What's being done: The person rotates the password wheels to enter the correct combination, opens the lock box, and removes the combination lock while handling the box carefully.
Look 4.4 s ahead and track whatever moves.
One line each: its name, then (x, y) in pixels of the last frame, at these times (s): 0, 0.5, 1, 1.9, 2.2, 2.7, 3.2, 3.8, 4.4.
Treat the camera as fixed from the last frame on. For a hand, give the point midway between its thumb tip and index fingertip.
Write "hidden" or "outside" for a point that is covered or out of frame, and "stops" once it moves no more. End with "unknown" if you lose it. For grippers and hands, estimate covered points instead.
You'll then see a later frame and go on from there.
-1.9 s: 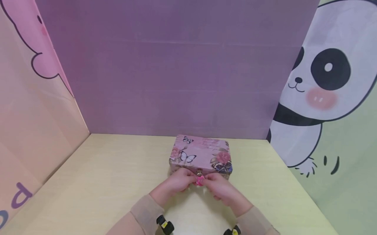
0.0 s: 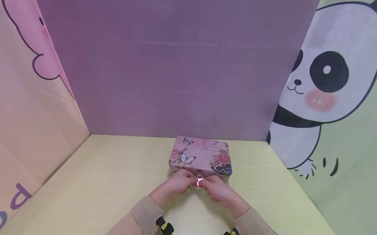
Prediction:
right hand: (199, 184) (203, 181) (206, 179) (202, 183) (199, 185) (198, 185) (198, 185) (204, 182) (206, 183)

